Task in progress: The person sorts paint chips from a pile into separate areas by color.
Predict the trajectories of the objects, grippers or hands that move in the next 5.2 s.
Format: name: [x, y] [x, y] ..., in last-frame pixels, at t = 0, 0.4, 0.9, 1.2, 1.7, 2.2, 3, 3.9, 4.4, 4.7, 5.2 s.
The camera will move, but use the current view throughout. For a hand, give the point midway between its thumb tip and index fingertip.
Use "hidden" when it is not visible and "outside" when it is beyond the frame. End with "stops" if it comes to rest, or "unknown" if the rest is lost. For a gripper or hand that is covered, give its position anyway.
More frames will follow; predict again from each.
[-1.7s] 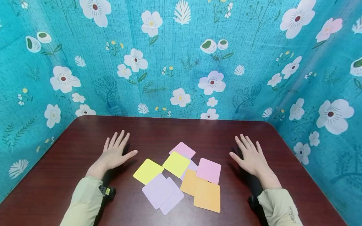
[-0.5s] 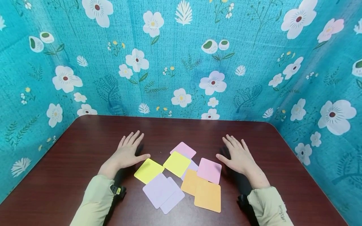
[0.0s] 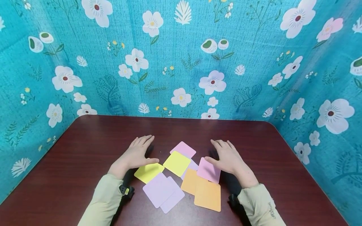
yellow paint chip: [177, 163] [177, 163] [177, 163] [177, 164] [177, 164] [178, 165] [177, 162] [171, 149] [169, 144] [168, 141] [166, 139]
left hand: [159, 149] [166, 155] [175, 161] [177, 162] [178, 163] [179, 165] [177, 164] [171, 149] [167, 144] [166, 142] [164, 139]
right hand: [212, 150] [200, 155] [189, 162] [188, 168] [186, 168] [187, 169] [185, 166] [180, 151] [177, 146] [177, 144] [175, 141]

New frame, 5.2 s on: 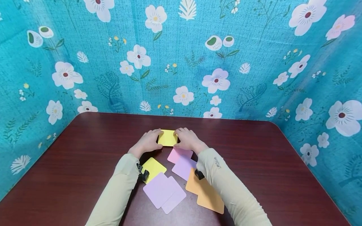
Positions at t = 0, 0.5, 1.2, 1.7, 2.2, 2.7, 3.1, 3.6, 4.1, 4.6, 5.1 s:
pink paint chip: [180, 154] [180, 154] [180, 154] [180, 154] [180, 154] [180, 154] [178, 155] [179, 154] [180, 149] [180, 142] [181, 140]
left hand: [166, 138] [164, 137] [165, 137] [166, 137] [168, 140] [176, 148] [178, 153] [179, 154] [179, 148] [179, 142] [178, 139]
right hand: [177, 141] [175, 139] [175, 138] [175, 137] [178, 140] [181, 149] [183, 154] [184, 155] [185, 150] [185, 143] [187, 141]

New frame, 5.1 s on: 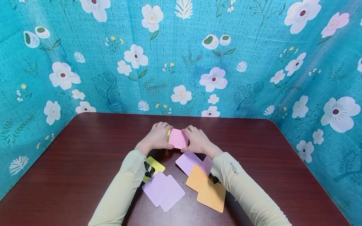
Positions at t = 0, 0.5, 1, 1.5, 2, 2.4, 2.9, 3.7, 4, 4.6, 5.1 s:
pink paint chip: [178, 139] [180, 136] [183, 135] stops
left hand: [176, 138] [178, 135] [181, 136] [183, 137] [183, 138] [182, 138] [181, 139] [189, 149] [195, 154] [206, 161] [210, 166]
right hand: [185, 140] [187, 137] [189, 137] [191, 137] [191, 136] [190, 137] [192, 138] [201, 147] [206, 152] [213, 161] [217, 169]

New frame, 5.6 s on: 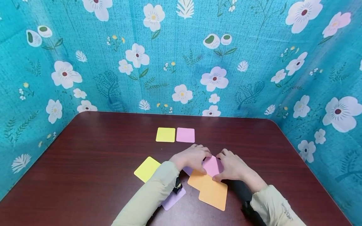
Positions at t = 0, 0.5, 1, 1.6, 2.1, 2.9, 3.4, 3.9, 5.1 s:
pink paint chip: [212, 166] [211, 166] [209, 164] [202, 160] [195, 154] [187, 145] [186, 138] [185, 134] [185, 135]
left hand: [212, 166] [212, 166] [210, 164] [202, 160] [195, 154] [187, 146] [185, 139] stops
right hand: [218, 169] [217, 169] [215, 167] [208, 162] [205, 156] [196, 147] [194, 141] [193, 137] [193, 138]

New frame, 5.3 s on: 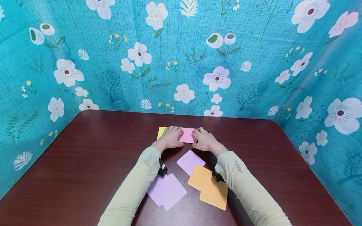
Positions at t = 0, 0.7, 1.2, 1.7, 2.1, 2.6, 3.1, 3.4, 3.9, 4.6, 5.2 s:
lavender paint chip: [191, 162] [191, 162] [191, 162] [191, 162] [191, 163] [190, 161] [190, 159] [190, 159] [189, 159] [192, 151] [201, 145]
left hand: [187, 139] [189, 145] [189, 154] [190, 160] [189, 159] [187, 159] [186, 158] [186, 158] [186, 157] [190, 151] [200, 143]
right hand: [195, 139] [198, 146] [200, 151] [200, 158] [197, 164] [197, 166] [198, 160] [198, 160] [197, 160] [200, 152] [209, 146]

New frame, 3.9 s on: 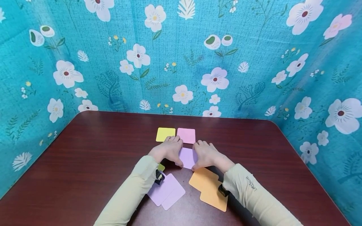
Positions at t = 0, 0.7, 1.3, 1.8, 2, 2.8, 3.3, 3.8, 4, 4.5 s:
lavender paint chip: [188, 158] [191, 151] [199, 145] [204, 141] [205, 140] stops
left hand: [185, 157] [189, 151] [198, 143] [203, 142] [204, 142] [204, 139] [204, 139] [205, 140] [206, 142] [205, 149]
right hand: [196, 160] [199, 152] [207, 146] [211, 143] [212, 142] [212, 139] [211, 139] [212, 138] [212, 140] [213, 147]

